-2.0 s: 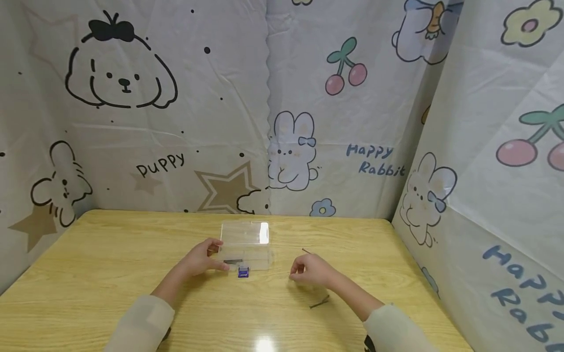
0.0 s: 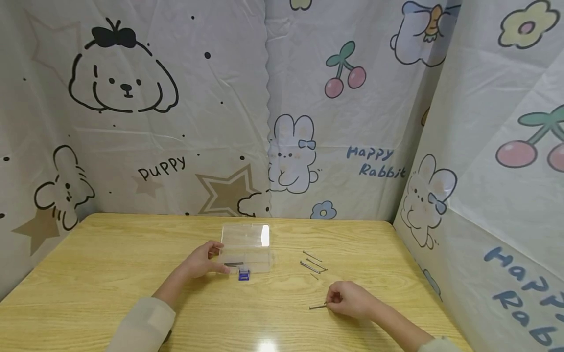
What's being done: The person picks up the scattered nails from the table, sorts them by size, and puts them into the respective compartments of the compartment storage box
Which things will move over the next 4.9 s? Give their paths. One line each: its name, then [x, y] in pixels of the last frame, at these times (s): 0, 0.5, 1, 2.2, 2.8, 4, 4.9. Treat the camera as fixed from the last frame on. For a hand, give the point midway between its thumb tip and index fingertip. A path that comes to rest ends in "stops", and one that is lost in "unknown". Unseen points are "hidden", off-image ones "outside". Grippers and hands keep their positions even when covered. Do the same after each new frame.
long metal nail: [318, 307] [316, 303] [308, 292] [281, 272] [265, 264] [242, 261] [233, 262]
right hand: [325, 302] [324, 299] [317, 290] [291, 270] [276, 263] [253, 261] [244, 262]

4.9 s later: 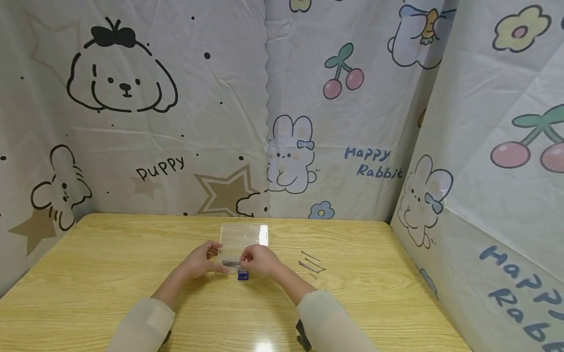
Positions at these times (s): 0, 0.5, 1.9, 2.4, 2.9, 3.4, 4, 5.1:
long metal nail: [311, 256] [311, 256] [311, 256] [311, 256] [310, 256] [311, 255] [312, 256] [296, 247]
right hand: [243, 262] [242, 262] [285, 249] [307, 250] [316, 256] [317, 257] [319, 257] [303, 248]

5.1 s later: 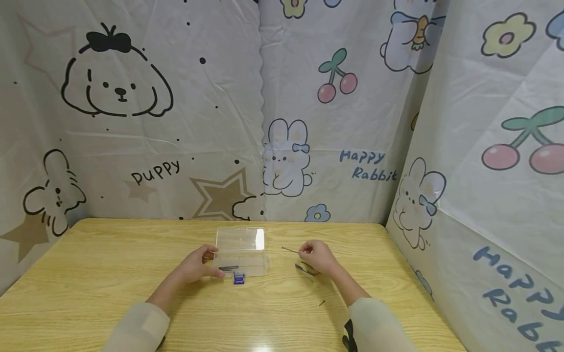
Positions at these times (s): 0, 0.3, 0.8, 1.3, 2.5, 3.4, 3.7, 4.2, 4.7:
long metal nail: [292, 250] [284, 249] [269, 251] [257, 253] [228, 257] [225, 258] [225, 259] [227, 266] hidden
right hand: [299, 251] [292, 251] [278, 252] [266, 253] [240, 257] [237, 258] [236, 258] [235, 257] [241, 253]

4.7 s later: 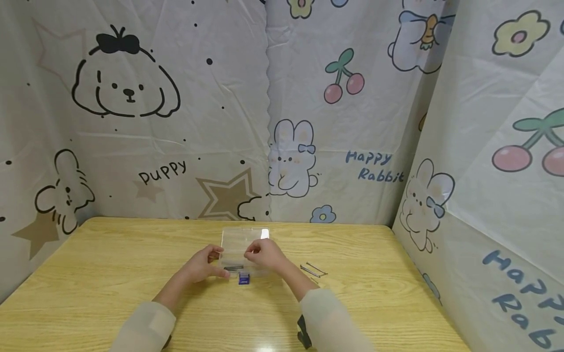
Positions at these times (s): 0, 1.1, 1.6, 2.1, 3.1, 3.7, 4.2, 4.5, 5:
long metal nail: [316, 268] [316, 268] [316, 268] [316, 268] [315, 266] [309, 258] [299, 256] [292, 253] [278, 251]
right hand: [246, 253] [290, 253] [306, 256] [317, 262] [321, 267] [316, 260] [306, 257] [299, 254] [287, 253]

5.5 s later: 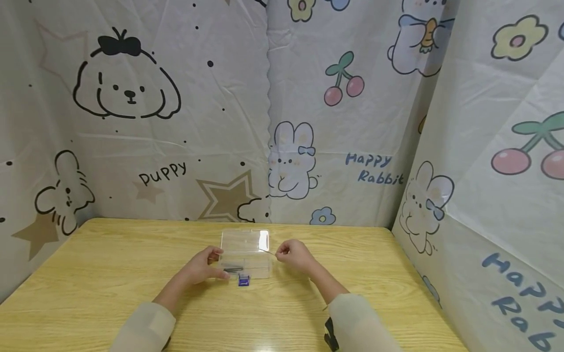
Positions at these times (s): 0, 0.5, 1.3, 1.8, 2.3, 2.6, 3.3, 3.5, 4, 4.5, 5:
long metal nail: [267, 252] [258, 251] [247, 253] [243, 254] [237, 254] [233, 256] [229, 259] stops
right hand: [277, 254] [268, 253] [258, 255] [253, 255] [248, 256] [245, 257] [242, 259] [242, 260] [241, 260] [245, 255] [263, 255]

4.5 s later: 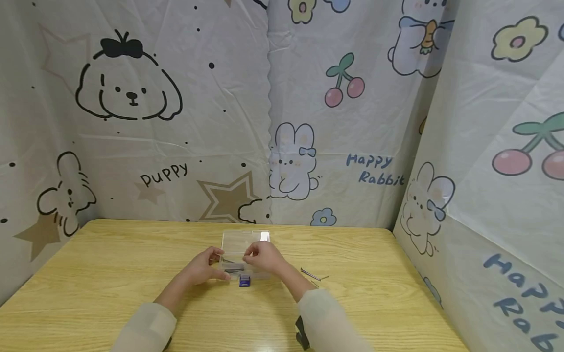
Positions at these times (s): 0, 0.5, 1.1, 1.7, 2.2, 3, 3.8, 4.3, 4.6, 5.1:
long metal nail: [310, 274] [310, 274] [310, 274] [310, 274] [310, 274] [309, 271] [306, 264] [298, 259] [291, 258] [281, 257]
right hand: [245, 256] [264, 256] [292, 259] [312, 267] [316, 272] [315, 271] [312, 264] [304, 260] [298, 258] [290, 257]

